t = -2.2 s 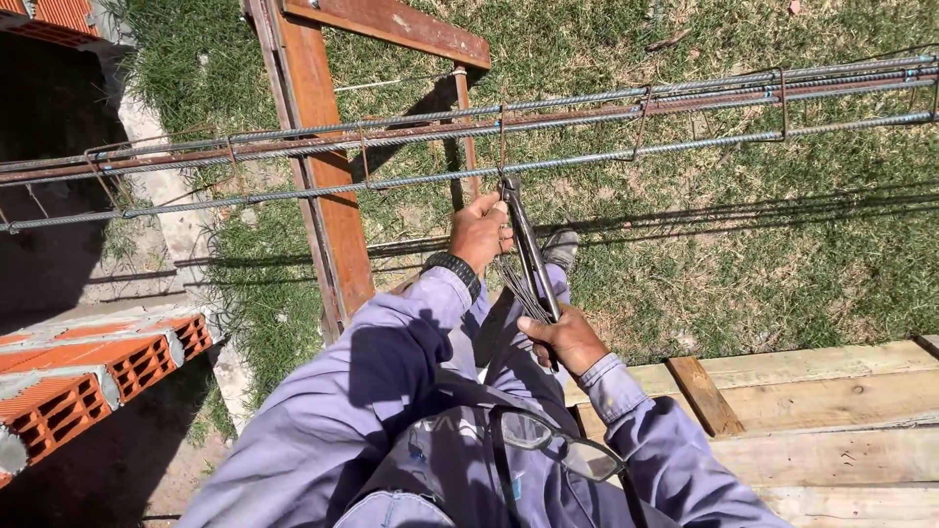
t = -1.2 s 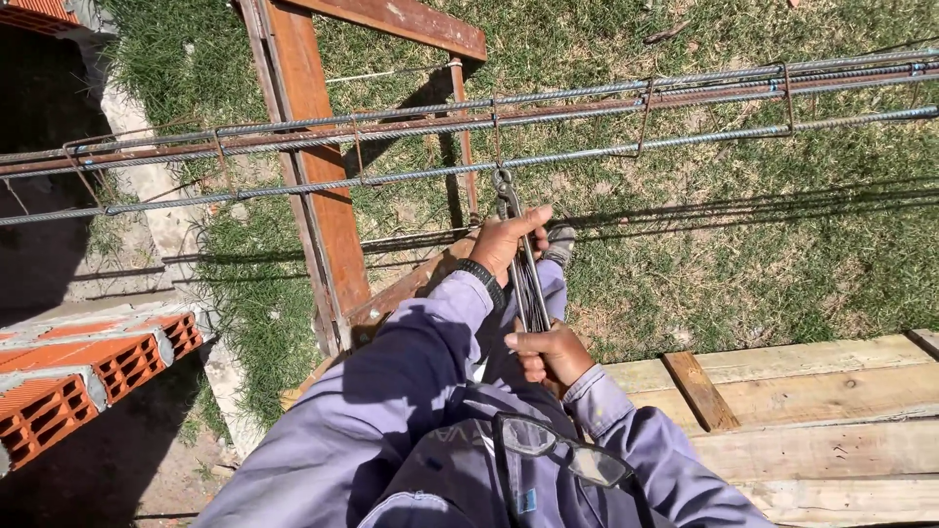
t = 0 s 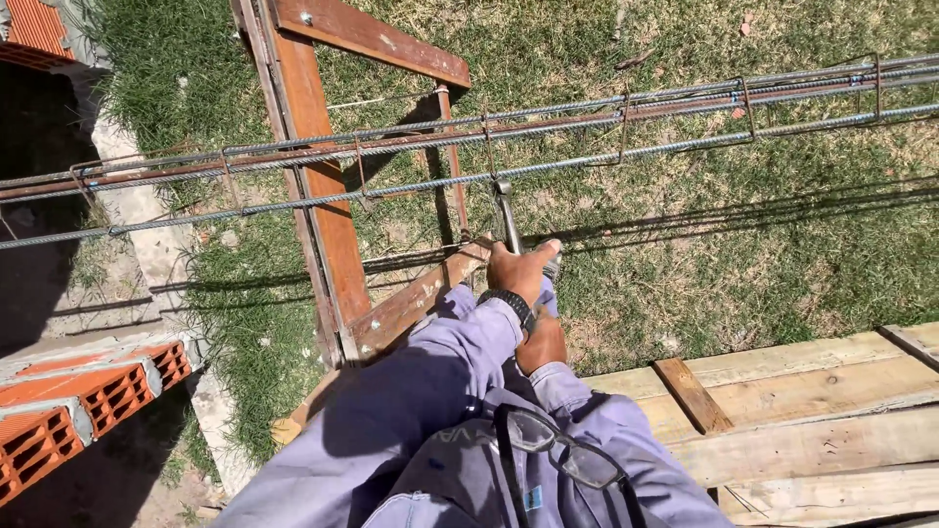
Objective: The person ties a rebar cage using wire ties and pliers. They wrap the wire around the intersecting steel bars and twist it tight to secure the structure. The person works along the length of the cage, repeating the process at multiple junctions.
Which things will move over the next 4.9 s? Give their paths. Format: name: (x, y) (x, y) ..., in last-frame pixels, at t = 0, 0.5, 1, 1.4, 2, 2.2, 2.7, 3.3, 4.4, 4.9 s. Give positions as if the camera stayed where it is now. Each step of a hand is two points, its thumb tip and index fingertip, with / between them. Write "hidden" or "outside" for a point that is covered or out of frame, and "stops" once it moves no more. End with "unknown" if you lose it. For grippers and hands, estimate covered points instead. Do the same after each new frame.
long steel tying pliers: (514, 246) (524, 259) (593, 310) (828, 318) outside outside (928, 410) outside outside outside
bundle of tie wire: (534, 296) (541, 289) (585, 351) (647, 405) (713, 358) (805, 384) (818, 380) (807, 390) (806, 346) (709, 299)
left hand: (563, 247)/(520, 252) (556, 250)/(555, 259) (615, 323)/(594, 308) (665, 407)/(678, 398) (730, 352)/(715, 373) (820, 391)/(804, 411) (853, 376)/(792, 413) (798, 411)/(840, 380) (861, 364)/(804, 354) (733, 314)/(679, 306)
right hand: (525, 332)/(536, 311) (529, 339)/(554, 322) (607, 356)/(605, 378) (798, 415)/(775, 441) outside outside/(937, 373) (900, 348)/(882, 348) outside outside outside

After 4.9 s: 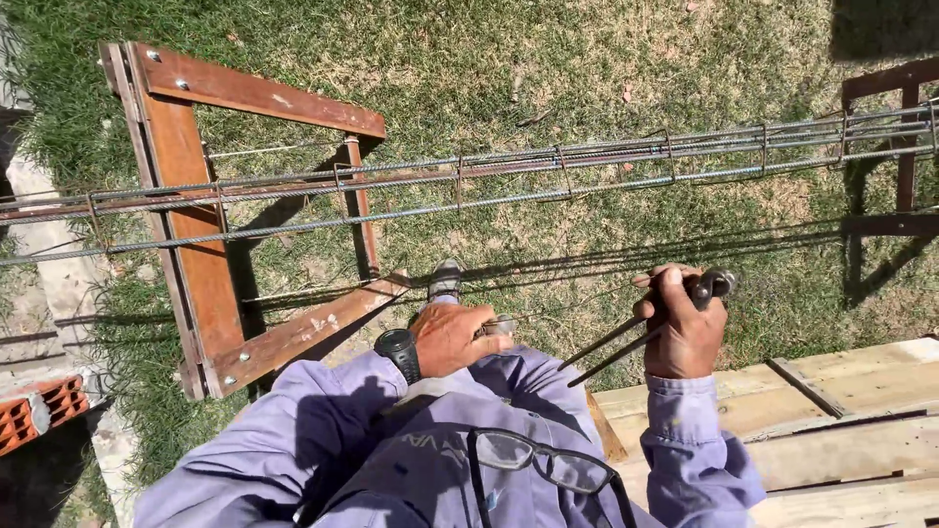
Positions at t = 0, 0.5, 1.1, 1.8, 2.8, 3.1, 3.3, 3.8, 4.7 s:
long steel tying pliers: (657, 323) (699, 226) (624, 178) (595, 185) stops
bundle of tie wire: (496, 327) hidden hidden (443, 254) (422, 248) (422, 246) (421, 246) (423, 246) hidden
left hand: (509, 340)/(476, 333) (467, 277)/(465, 299) (429, 323)/(432, 322) (450, 256)/(454, 267) (461, 219)/(466, 218) (463, 216)/(468, 220) (464, 218)/(467, 224) (467, 229)/(466, 221) (460, 213)/(453, 236)
right hand: (670, 270)/(663, 274) (737, 184)/(723, 190) (611, 158)/(618, 164) (468, 193)/(473, 191) (456, 192)/(464, 198) (457, 191)/(463, 196) (457, 187)/(464, 184) (452, 213)/(454, 209) (467, 218)/(469, 229)

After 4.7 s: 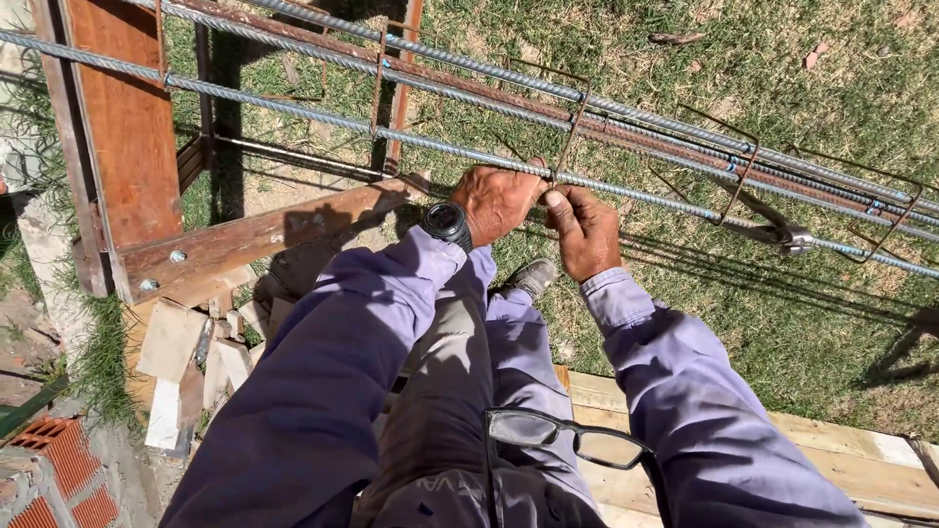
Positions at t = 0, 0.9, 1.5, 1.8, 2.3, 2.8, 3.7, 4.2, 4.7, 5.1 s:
left hand: (545, 184)/(518, 211) (544, 181)/(534, 187) (542, 206)/(536, 199) (542, 204)/(538, 203) (554, 185)/(543, 198) (550, 187)/(545, 193) (543, 192)/(541, 192) (534, 229)/(537, 192) (543, 226)/(549, 232) (552, 225)/(554, 239)
right hand: (551, 194)/(545, 209) (564, 172)/(578, 200) (566, 178)/(559, 174) (565, 162)/(563, 174) (567, 166)/(570, 161) (563, 183)/(566, 179) (533, 190)/(551, 192) (545, 177)/(555, 184) stops

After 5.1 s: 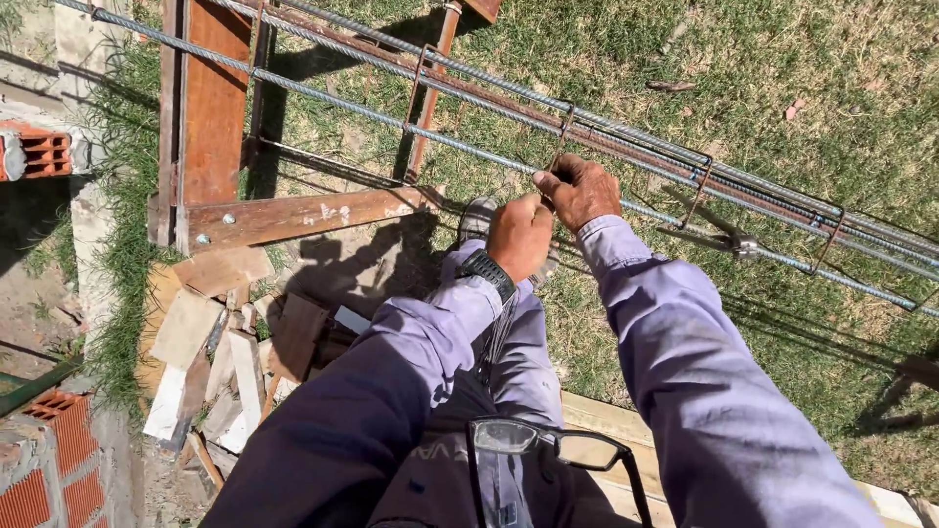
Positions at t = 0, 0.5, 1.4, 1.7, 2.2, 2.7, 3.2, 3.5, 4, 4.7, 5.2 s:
long steel tying pliers: (710, 230) (732, 231) (579, 316) (537, 293) (523, 283) (519, 278) (517, 264) (517, 264) (517, 257) (529, 255) (518, 259)
bundle of tie wire: (499, 326) (505, 325) (499, 329) (501, 327) (493, 327) (497, 329) (468, 345) (478, 345) (495, 308) hidden hidden
left hand: (542, 213)/(544, 226) (546, 212)/(553, 222) (540, 221)/(542, 234) (539, 222)/(540, 234) (540, 226)/(540, 242) (535, 232)/(534, 243) (563, 258)/(534, 236) (565, 247)/(535, 241) (570, 141)/(573, 190) (575, 260)/(551, 284) (561, 258)/(540, 266)
right hand: (536, 173)/(545, 180) (715, 258)/(748, 234) (573, 331)/(561, 333) (535, 313)/(524, 290) (521, 306)/(505, 282) (514, 299)/(500, 311) (477, 317)/(506, 299) (461, 326)/(490, 310) (491, 330)/(500, 320) (507, 316)/(521, 316) (476, 329)/(486, 339)

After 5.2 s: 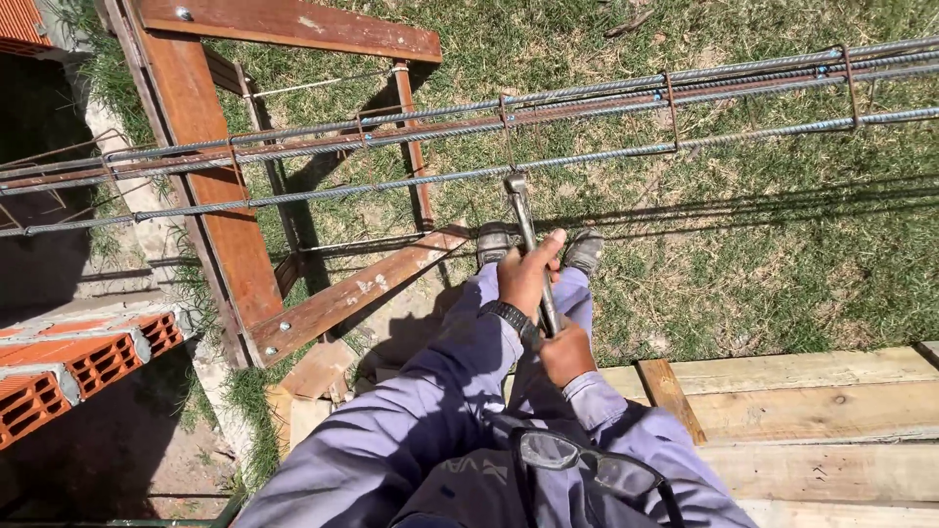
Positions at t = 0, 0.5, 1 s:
left hand: (561, 233)/(549, 250) (535, 239)/(529, 271) (551, 265)/(529, 267)
right hand: (526, 333)/(540, 339) (496, 358)/(501, 357) (504, 344)/(505, 337)

